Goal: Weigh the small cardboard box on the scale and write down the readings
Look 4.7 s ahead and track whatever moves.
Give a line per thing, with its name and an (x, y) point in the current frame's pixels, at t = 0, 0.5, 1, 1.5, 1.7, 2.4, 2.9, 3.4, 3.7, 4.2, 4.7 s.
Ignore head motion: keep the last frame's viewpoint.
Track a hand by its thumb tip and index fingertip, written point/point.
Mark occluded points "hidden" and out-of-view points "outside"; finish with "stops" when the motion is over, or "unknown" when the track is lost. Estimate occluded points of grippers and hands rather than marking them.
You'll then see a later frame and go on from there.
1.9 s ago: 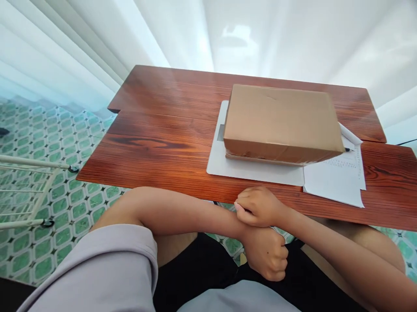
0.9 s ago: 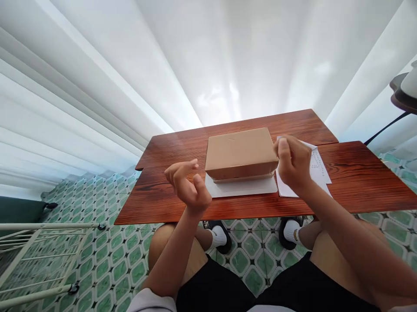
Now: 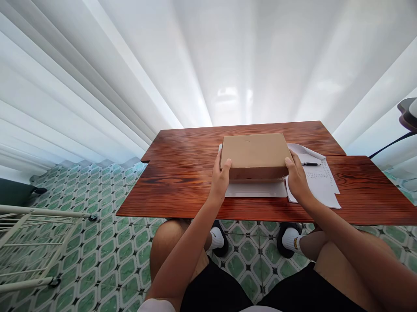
small brown cardboard box: (256, 155) (257, 155) (255, 151) (240, 147) (227, 147) (187, 155) (183, 160) (184, 163) stops
left hand: (228, 159)/(224, 147) (229, 160)/(224, 147) (223, 156)/(218, 143) (207, 155)/(201, 139) (193, 155)/(189, 139) (152, 165)/(146, 152) (149, 170)/(145, 158) (151, 171)/(147, 160) (151, 173)/(148, 162) (152, 174)/(145, 162) (142, 169)/(128, 153)
right hand: (287, 158)/(284, 148) (289, 158)/(284, 147) (287, 154)/(283, 143) (272, 150)/(270, 136) (259, 148)/(257, 135) (211, 151)/(210, 140) (203, 155)/(203, 146) (202, 158)/(203, 149) (202, 158)/(204, 149) (202, 159)/(206, 148) (220, 149)/(217, 143)

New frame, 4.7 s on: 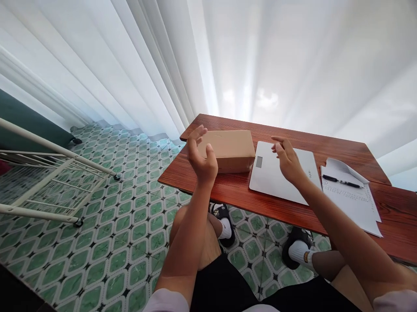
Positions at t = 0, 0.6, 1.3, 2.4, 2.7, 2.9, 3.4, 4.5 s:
black pen: (342, 182) (342, 182) (342, 182) (408, 193) (408, 198) (411, 200) (402, 200) (402, 199)
left hand: (210, 145)/(204, 127) (288, 185)/(305, 179) (334, 227)/(348, 232) (362, 238)/(363, 234) stops
right hand: (277, 145)/(270, 139) (340, 171)/(330, 171) (348, 183)/(342, 178) (373, 189)/(378, 192) (376, 190)/(370, 193) (367, 192)/(376, 203) (366, 191)/(371, 202) (365, 190)/(371, 202)

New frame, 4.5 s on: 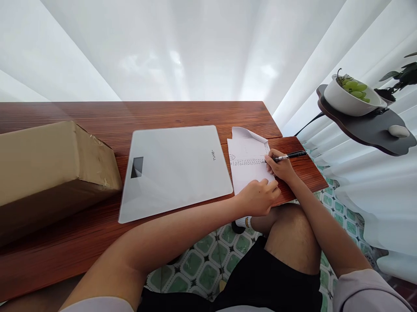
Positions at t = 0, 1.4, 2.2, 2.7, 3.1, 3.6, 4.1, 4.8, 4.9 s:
black pen: (285, 157) (267, 155) (251, 148) (253, 152) stops
left hand: (270, 200)/(270, 197) (270, 199)/(271, 196) (270, 198)/(270, 197) (267, 204)/(265, 205) (216, 203)/(219, 196) outside/(3, 208) unknown
right hand: (264, 155)/(271, 163) (269, 150)/(269, 145) (268, 147)/(263, 145) (264, 145)/(259, 154) (247, 151)/(247, 161) (167, 156)/(179, 169) (74, 174)/(75, 148) (62, 170)/(87, 154) (61, 171)/(83, 156)

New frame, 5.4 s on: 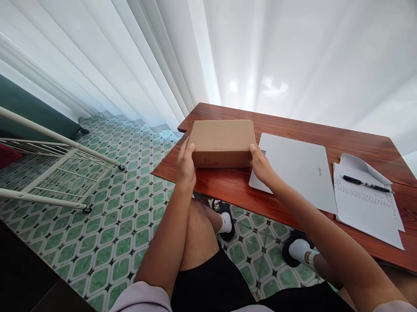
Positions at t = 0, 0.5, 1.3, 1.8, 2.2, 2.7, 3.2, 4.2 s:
small brown cardboard box: (222, 142) (219, 138) (278, 126) (324, 133) (331, 142) (324, 151) (321, 154) (326, 156)
left hand: (193, 145)/(193, 136) (189, 146)/(188, 133) (244, 129)/(242, 113) (287, 131)/(290, 118) (298, 141)/(295, 127) (293, 147)/(289, 137) (287, 150)/(286, 140) (286, 150)/(272, 127)
right hand: (251, 142)/(246, 137) (252, 142)/(248, 131) (327, 144)/(308, 130) unknown

